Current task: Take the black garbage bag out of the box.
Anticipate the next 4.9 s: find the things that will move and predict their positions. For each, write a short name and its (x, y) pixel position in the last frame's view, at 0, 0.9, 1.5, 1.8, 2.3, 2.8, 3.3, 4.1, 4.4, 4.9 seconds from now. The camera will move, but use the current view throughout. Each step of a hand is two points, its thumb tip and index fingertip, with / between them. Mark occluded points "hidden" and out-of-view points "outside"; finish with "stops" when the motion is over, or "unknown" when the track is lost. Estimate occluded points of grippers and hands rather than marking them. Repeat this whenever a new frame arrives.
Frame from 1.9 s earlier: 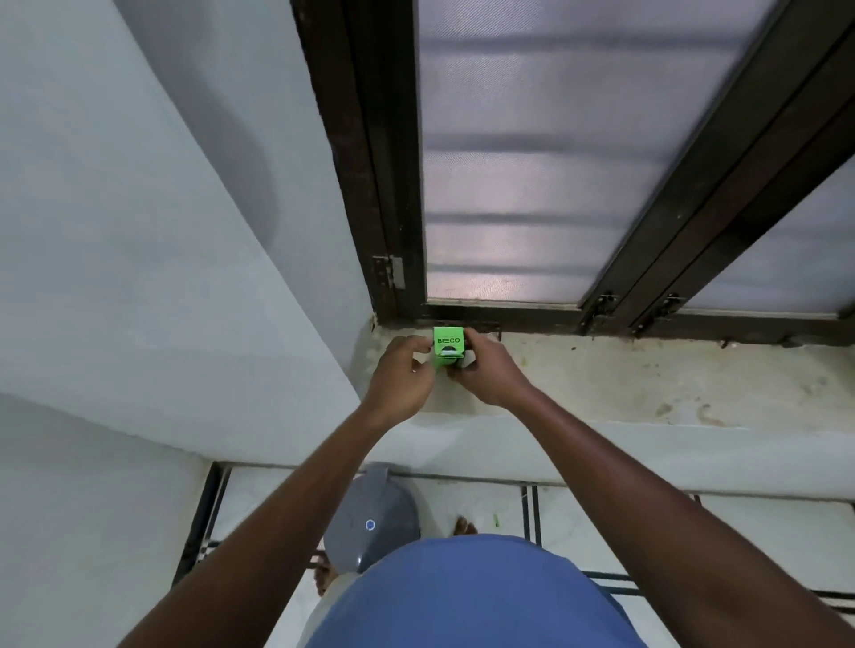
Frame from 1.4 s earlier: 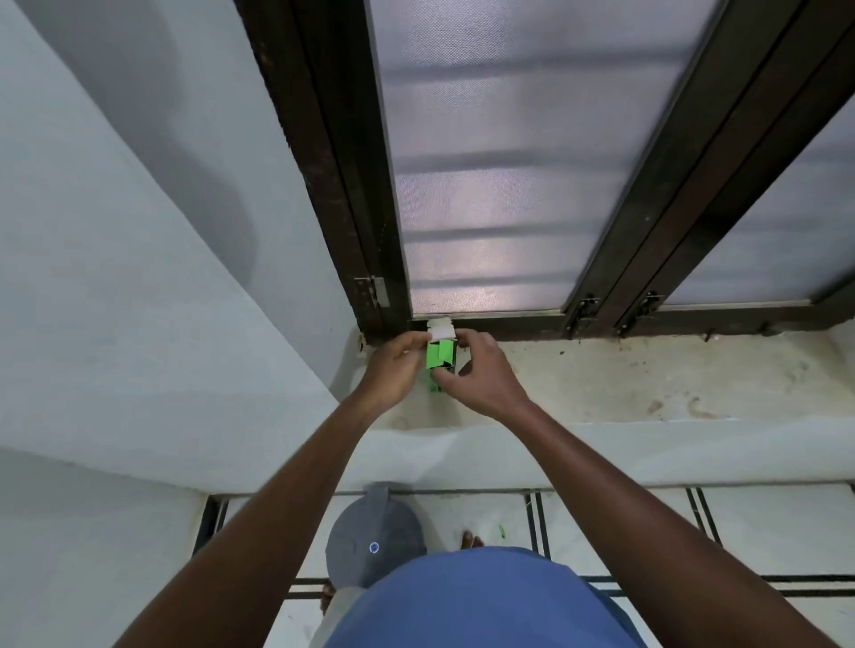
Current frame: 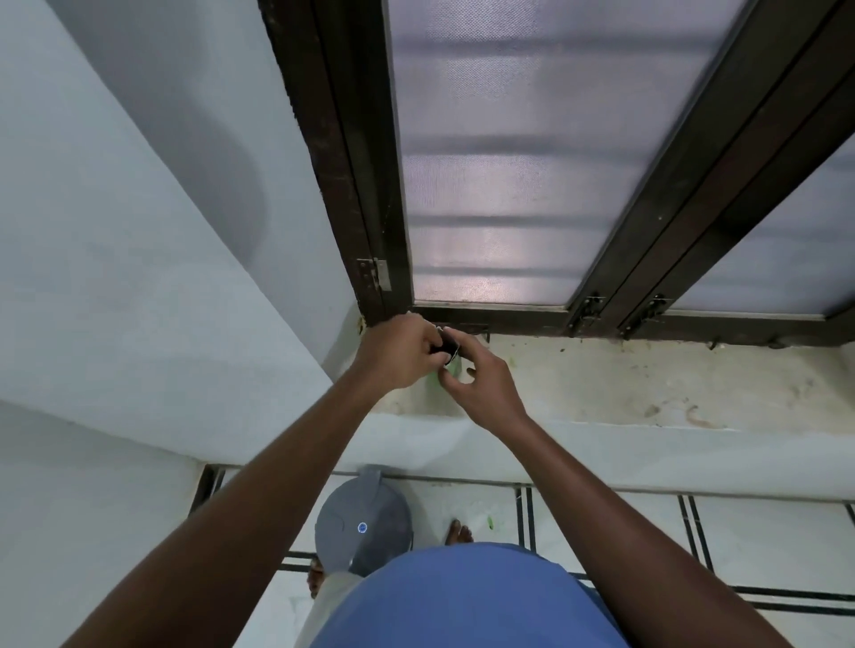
green and black garbage bag box: (450, 361) (449, 349) (469, 359) (489, 356) stops
roll of black garbage bags: (445, 347) (416, 345) (401, 357) (411, 372) (412, 355) (396, 361) (408, 347) (404, 348) (385, 352) (411, 342)
black garbage bag: hidden hidden hidden hidden hidden (442, 341) (465, 367) (463, 358) (453, 355) (476, 363)
left hand: (448, 351)/(443, 347) (393, 328)/(387, 346) (403, 384)/(400, 367) (419, 379)/(404, 375) (417, 368)/(414, 354) (403, 351)/(416, 338) (423, 348)/(433, 336) (418, 345)/(427, 331) (411, 331)/(420, 327) (417, 322)/(431, 311)
right hand: (438, 369)/(442, 329) (445, 362)/(453, 326) (418, 359)/(420, 350) (422, 363)/(417, 357) (416, 337)/(432, 334) (481, 314)/(475, 320) (439, 326)/(451, 334) (432, 323)/(458, 338) (446, 336)/(478, 336) (430, 313)/(436, 319)

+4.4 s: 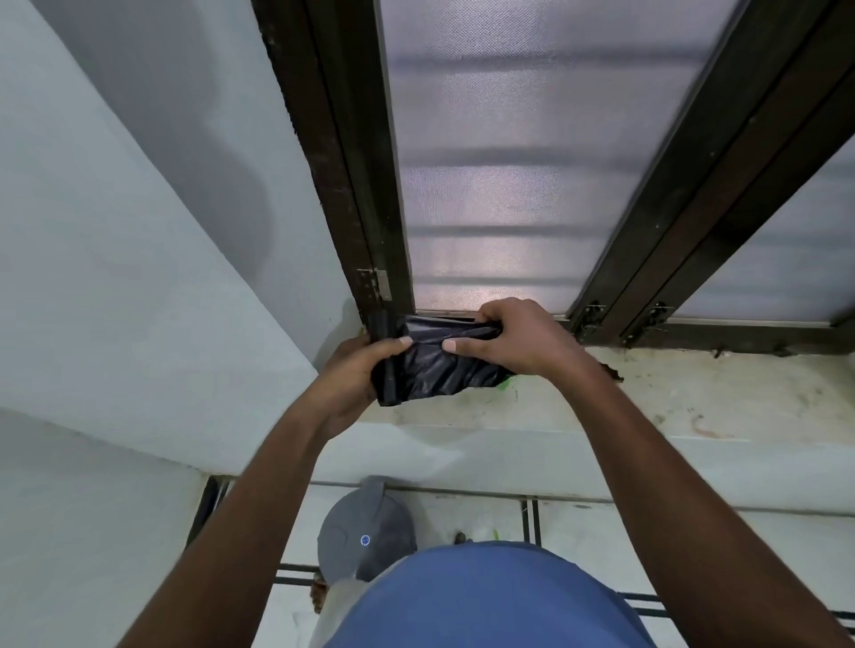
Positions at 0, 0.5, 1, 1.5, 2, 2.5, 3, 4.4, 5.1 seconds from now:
roll of black garbage bags: (383, 361) (409, 350) (391, 363) (396, 347) (403, 348) (412, 338) (400, 338) (419, 345) (426, 349)
black garbage bag: (452, 363) (474, 370) (456, 363) (481, 374) (491, 374) (558, 364) (586, 353) (562, 376) (573, 379)
left hand: (409, 340)/(418, 335) (414, 330)/(429, 320) (407, 335)/(418, 330) (409, 327)/(416, 313) (414, 331)/(419, 323) (424, 324)/(428, 319) (413, 323)/(418, 321) (441, 345)/(442, 363) (412, 330)/(422, 320)
right hand: (444, 344)/(476, 344) (428, 321)/(434, 328) (442, 326)/(457, 333) (421, 332)/(427, 308) (432, 349)/(447, 359) (439, 331)/(456, 342) (493, 314)/(503, 327) (482, 337)/(475, 339) (463, 329)/(478, 312)

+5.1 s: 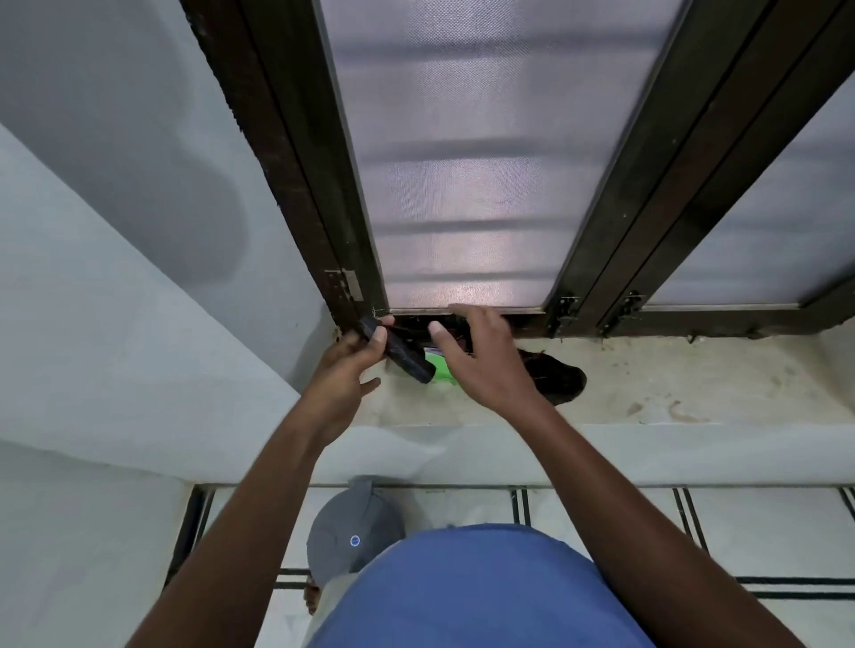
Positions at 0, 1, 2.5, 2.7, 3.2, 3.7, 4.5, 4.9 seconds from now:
green and black garbage bag box: (442, 366) (442, 366) (409, 360) (408, 357) (408, 359) (416, 357) (407, 356) (402, 354)
roll of black garbage bags: (398, 350) (405, 374) (396, 344) (398, 332) hidden hidden hidden hidden
black garbage bag: (545, 375) (528, 378) stops
left hand: (382, 331)/(393, 320) (391, 383)/(393, 367) (385, 340)/(402, 328) (398, 344)/(403, 312) (393, 357)/(395, 333) (391, 347)/(386, 329) (407, 354)/(400, 339) (392, 349)/(393, 343)
right hand: (434, 328)/(450, 309) (437, 367)/(435, 363) (404, 374)/(406, 332) (396, 365)/(404, 325) (399, 372)/(416, 335) (409, 367)/(423, 334) (408, 367)/(426, 324) (404, 375)/(423, 321)

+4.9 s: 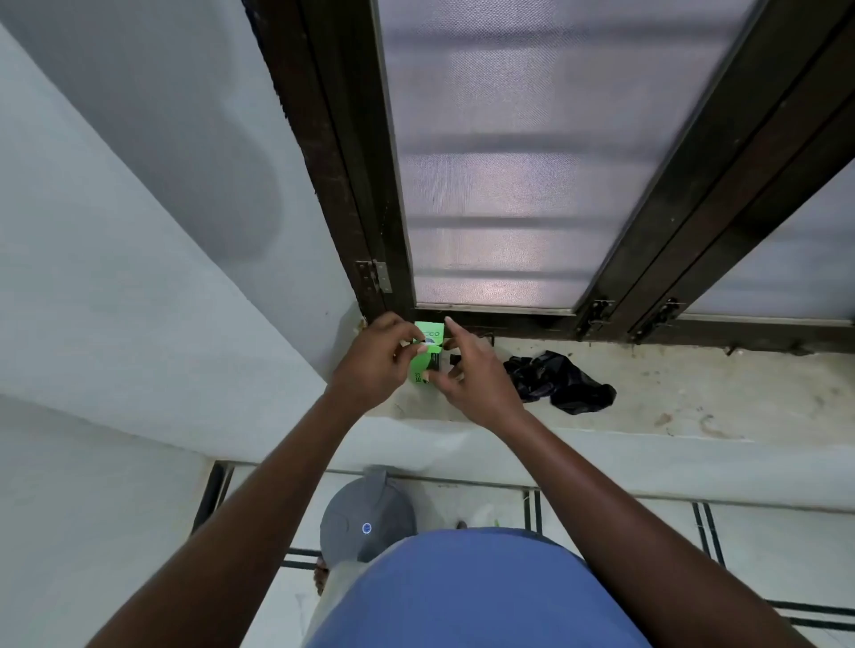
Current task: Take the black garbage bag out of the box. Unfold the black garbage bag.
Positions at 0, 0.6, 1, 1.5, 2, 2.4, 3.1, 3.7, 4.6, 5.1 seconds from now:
green and black garbage bag box: (427, 349) (427, 352) (423, 349) (410, 356) stops
black garbage bag: (556, 381) (556, 381) (556, 381) (556, 381) (556, 381) (542, 374) (505, 400) (314, 488) outside outside
left hand: (419, 344)/(419, 338) (415, 347)/(414, 341) (414, 355)/(417, 346) (407, 384)/(408, 384) (472, 389)/(476, 391) (506, 403)/(518, 389) (464, 472)/(462, 476) (287, 484)/(299, 477) outside/(209, 619) (278, 637)/(283, 613)
right hand: (428, 370)/(450, 317) (432, 365)/(445, 331) (425, 372)/(439, 331) (426, 367)/(429, 327) (484, 383)/(481, 379) (580, 425)/(605, 388) (560, 440)/(560, 439) (349, 482)/(349, 482) (238, 614)/(268, 574) (325, 617)/(351, 542)

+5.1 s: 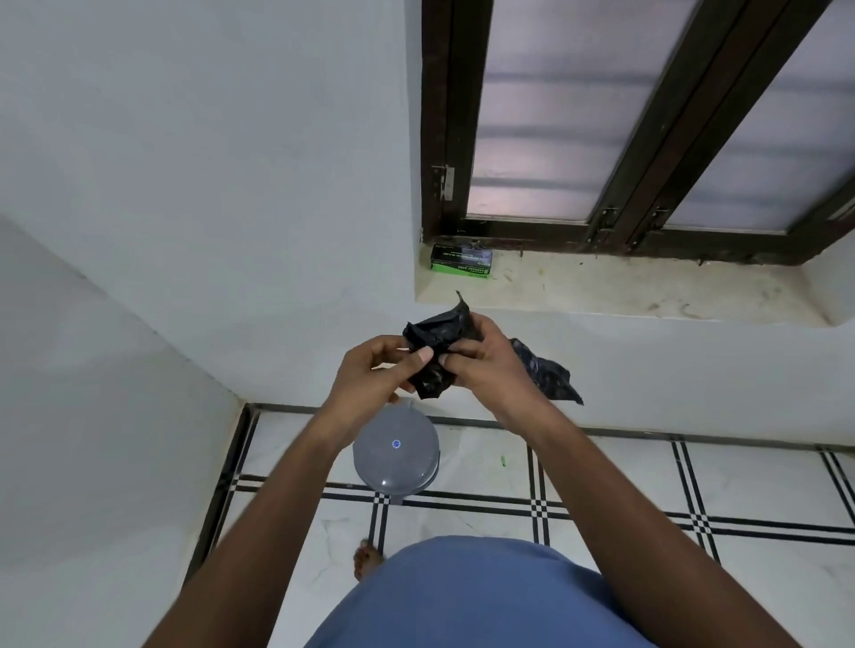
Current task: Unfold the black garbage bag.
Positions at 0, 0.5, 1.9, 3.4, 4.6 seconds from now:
black garbage bag: (461, 347) (463, 388) (423, 352) (402, 385) (381, 436)
left hand: (423, 351)/(416, 354) (400, 356)/(415, 371) (365, 344)/(377, 341) (346, 392)/(378, 359) (359, 367)/(368, 381)
right hand: (443, 359)/(454, 322) (491, 366)/(487, 352) (489, 353)/(506, 364) (425, 405)/(470, 290) (389, 443)/(435, 303)

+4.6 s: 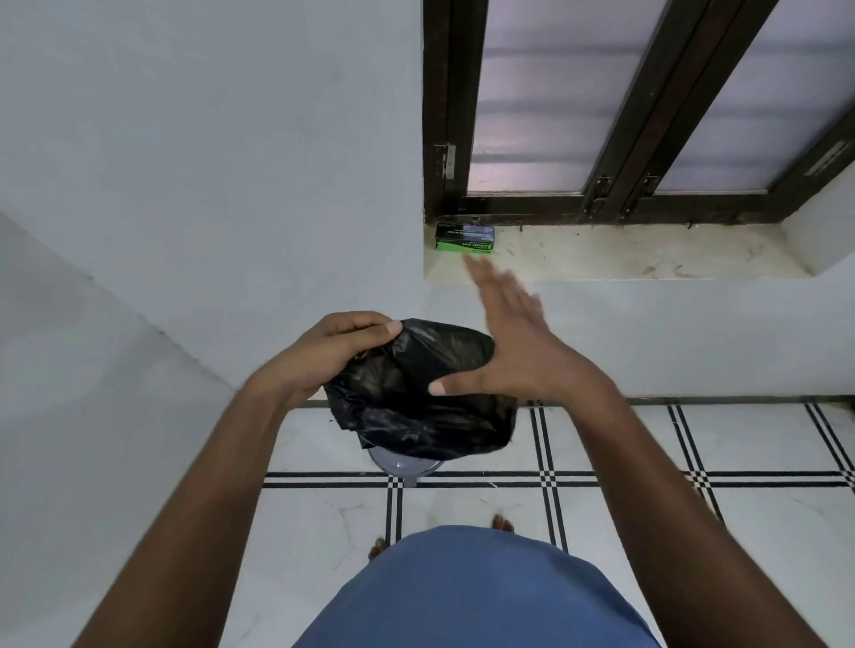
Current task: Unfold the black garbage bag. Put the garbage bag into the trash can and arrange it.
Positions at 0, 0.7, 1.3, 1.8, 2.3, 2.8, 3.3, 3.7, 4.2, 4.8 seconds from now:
black garbage bag: (421, 390) (393, 439) (436, 389) (451, 503) (470, 471) (464, 436) (448, 446) (437, 476) (425, 450) (417, 430)
left hand: (397, 326)/(404, 340) (334, 393)/(330, 400) (341, 450)/(349, 453) (404, 438)/(406, 429) (414, 427)/(421, 423) (409, 394)/(417, 393) (401, 427)/(411, 432) (409, 470)/(415, 476) (401, 454)/(407, 457) (389, 437)/(395, 437)
right hand: (434, 391)/(463, 262) (437, 378)/(460, 376) (473, 466)/(491, 459) (530, 397)/(529, 410) (552, 393)/(555, 380) (549, 372)/(543, 383) (488, 395)/(485, 396) (456, 433)/(459, 440) (454, 415)/(457, 423) (444, 404)/(449, 417)

